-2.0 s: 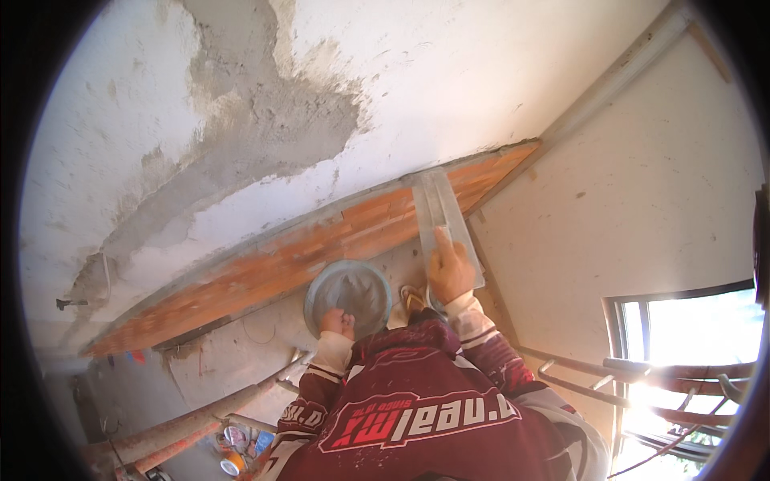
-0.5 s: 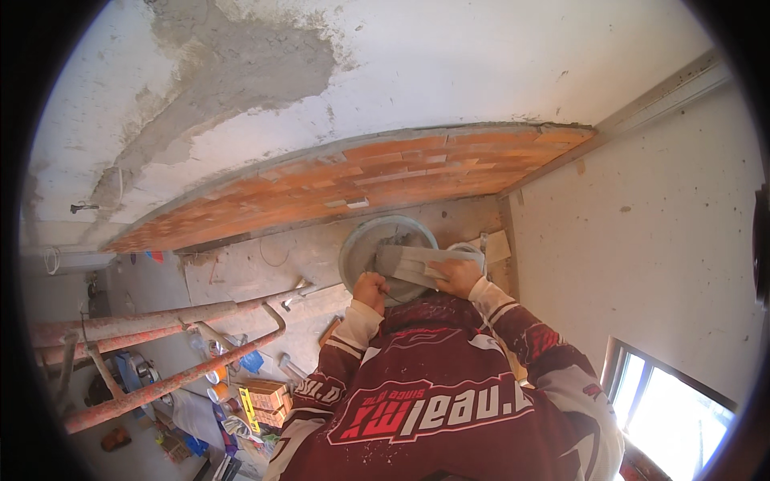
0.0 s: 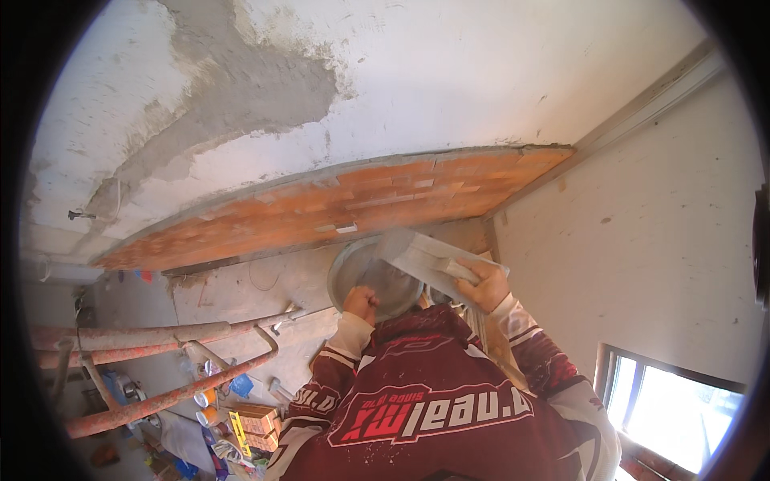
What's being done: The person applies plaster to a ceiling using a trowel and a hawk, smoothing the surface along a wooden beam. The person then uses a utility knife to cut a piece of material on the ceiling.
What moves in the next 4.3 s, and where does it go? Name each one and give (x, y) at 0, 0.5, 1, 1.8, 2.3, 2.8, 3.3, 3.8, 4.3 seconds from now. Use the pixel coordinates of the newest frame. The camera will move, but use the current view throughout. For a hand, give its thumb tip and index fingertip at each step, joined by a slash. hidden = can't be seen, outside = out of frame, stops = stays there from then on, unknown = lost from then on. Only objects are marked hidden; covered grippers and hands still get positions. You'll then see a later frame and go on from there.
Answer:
rectangular plastering trowel: (443, 266) (469, 188) (455, 149) (462, 135) (465, 134) (471, 138) (411, 207) (349, 217) (369, 224)
blue-grey mortar basin: (375, 279) (368, 280) (361, 278) (358, 275) (357, 275) (358, 278) (359, 282) (360, 290) (364, 290)
left hand: (369, 290)/(365, 291) (365, 289)/(362, 289) (359, 287)/(357, 287) (356, 284)/(353, 285) (357, 284)/(353, 285) (353, 286)/(351, 289) (351, 294)/(350, 295) (351, 308)/(349, 306) (350, 304)/(349, 305)
right hand: (462, 282)/(462, 262) (490, 175)/(486, 155) (461, 111)/(455, 115) (465, 92)/(459, 100) (467, 89)/(461, 97) (485, 97)/(477, 103) (446, 208)/(442, 190) (376, 218)/(374, 202) (401, 223)/(397, 208)

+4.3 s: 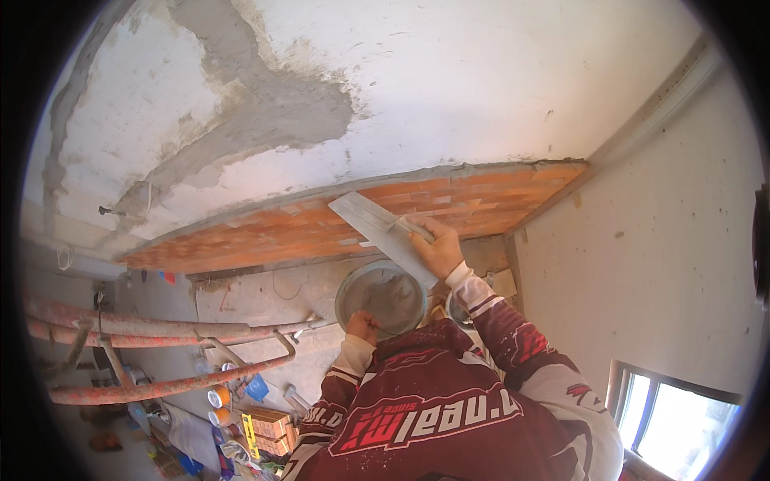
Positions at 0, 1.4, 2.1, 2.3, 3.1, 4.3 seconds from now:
rectangular plastering trowel: (385, 236) (501, 207) (556, 199) (563, 197) (592, 213) (596, 164)
left hand: (367, 314)/(366, 314) (376, 312)/(374, 312) (377, 310)/(372, 311) (376, 310)/(371, 311) (374, 301)/(371, 302) (368, 296)/(365, 298)
right hand: (414, 236)/(412, 222) (534, 208)/(534, 197) (588, 199)/(586, 189) (596, 196)/(593, 189) (600, 226)/(605, 210) (608, 143)/(609, 139)

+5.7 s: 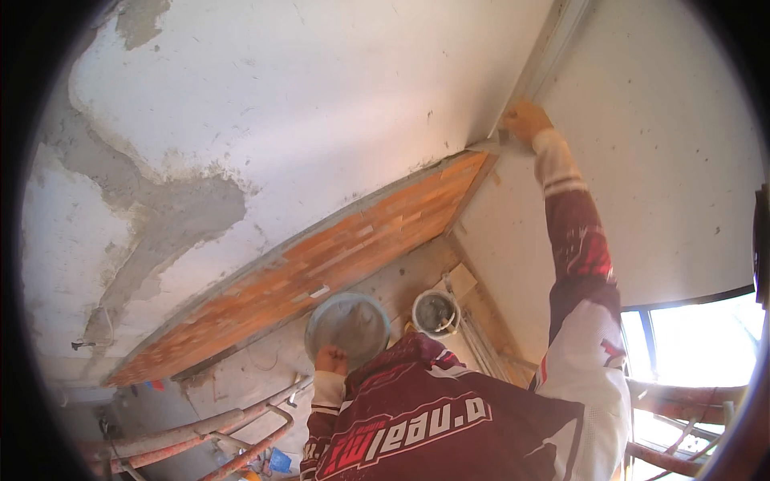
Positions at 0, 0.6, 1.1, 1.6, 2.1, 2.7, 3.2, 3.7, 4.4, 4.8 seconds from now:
rectangular plastering trowel: (502, 146) (506, 194) (505, 177) (493, 187) (460, 210) (461, 211) (445, 228) (343, 279) (319, 290) (333, 276)
blue-grey mortar basin: (348, 332) (346, 330) (342, 328) (338, 329) (333, 328) (335, 330) (335, 333) (340, 335) (350, 341) (345, 347)
left hand: (332, 346)/(330, 350) (325, 343)/(323, 346) (326, 341)/(323, 344) (322, 343)/(320, 343) (318, 339)/(316, 341) (321, 342)/(320, 343) (323, 346)/(320, 349) (332, 353)/(333, 353) (344, 356)/(344, 356) (352, 351)/(356, 351)
right hand: (506, 122)/(509, 121) (495, 209)/(494, 189) (490, 197)/(491, 176) (474, 206)/(485, 182) (443, 234)/(456, 209) (444, 232)/(455, 207) (461, 243)/(472, 225) (372, 278)/(369, 263) (342, 283)/(339, 269) (357, 264)/(353, 255)

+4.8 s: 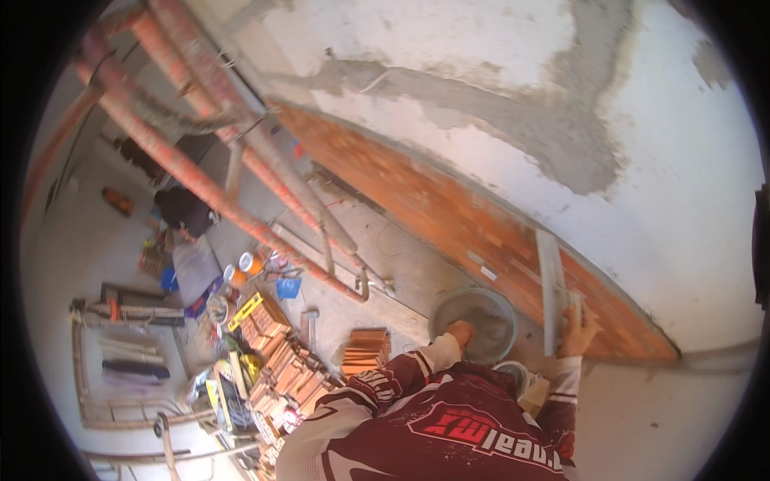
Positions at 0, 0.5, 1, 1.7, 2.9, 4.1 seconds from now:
rectangular plastering trowel: (552, 292) (591, 312) (614, 333) (638, 356) (649, 388) (509, 347)
blue-grey mortar basin: (473, 326) (459, 329) (466, 328) (470, 334) (483, 332) (494, 328)
left hand: (473, 334)/(472, 337) (464, 329)/(463, 335) (461, 340)/(459, 343) (447, 334)/(443, 333) (462, 326)/(458, 325) (476, 332)/(475, 329)
right hand: (574, 308)/(576, 300) (613, 328)/(613, 320) (637, 346)/(634, 339) (656, 370)/(657, 363) (645, 404)/(656, 401) (504, 346)/(508, 342)

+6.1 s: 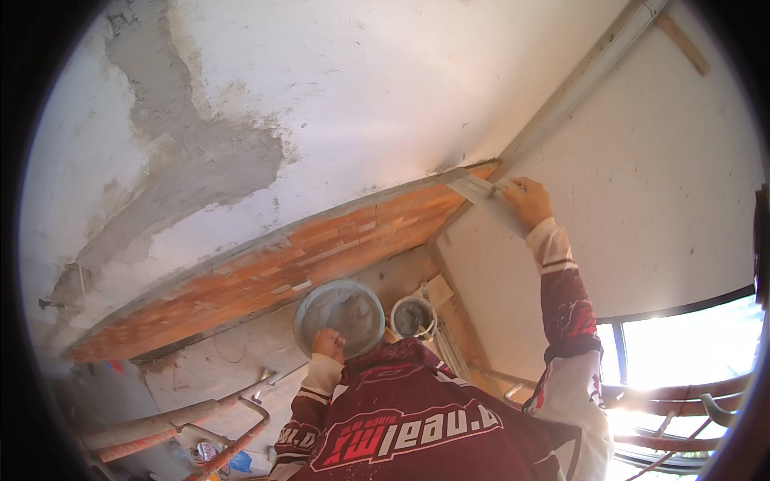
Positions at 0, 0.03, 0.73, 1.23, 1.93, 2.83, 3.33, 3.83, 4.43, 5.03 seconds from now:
rectangular plastering trowel: (490, 202) (489, 200) (471, 170) (472, 169) (501, 212) (486, 212) (484, 205) (487, 204) (480, 208) (478, 215)
blue-grey mortar basin: (339, 320) (339, 320) (334, 323) (335, 321) (338, 321) (331, 334) (323, 339) (326, 336) (324, 339) (326, 333)
left hand: (335, 332)/(330, 333) (335, 332)/(329, 333) (328, 332)/(326, 337) (327, 332)/(325, 336) (321, 330)/(320, 332) (343, 336)/(346, 333) (337, 341)/(338, 338) (334, 334)/(333, 335) (334, 337)/(336, 334) (321, 350)/(319, 348)
right hand: (508, 189)/(511, 183) (506, 185)/(509, 180) (481, 144)/(489, 144) (483, 142)/(490, 143) (503, 228)/(510, 213) (473, 216)/(481, 200) (477, 225)/(479, 207) (483, 217)/(489, 200) (474, 225)/(479, 206) (473, 230)/(485, 213)

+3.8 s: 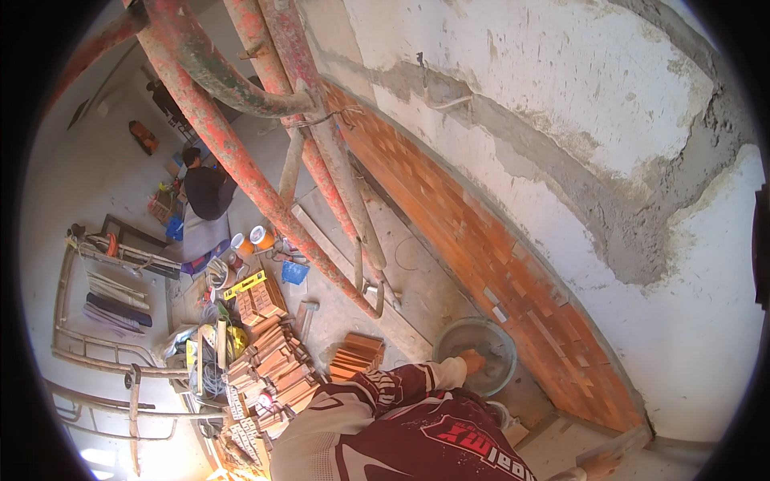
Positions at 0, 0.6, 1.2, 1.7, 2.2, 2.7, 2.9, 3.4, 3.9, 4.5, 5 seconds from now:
rectangular plastering trowel: (615, 447) (612, 443) (617, 445) (614, 440) (614, 455) (612, 443) (611, 439) (615, 436) (565, 433) (595, 453) (624, 463)
blue-grey mortar basin: (475, 357) (472, 356) (485, 359) (488, 362) (486, 361) (487, 362) (488, 365) (490, 368) (494, 370) stops
right hand: (604, 449)/(619, 447) (597, 445)/(613, 442) (604, 447)/(619, 449) (600, 444)/(616, 446) (607, 469)/(617, 469) (610, 461)/(620, 458) (610, 454)/(620, 452) (603, 454)/(614, 454) (547, 456)/(562, 449) (579, 467)/(592, 465) (612, 466)/(627, 465)

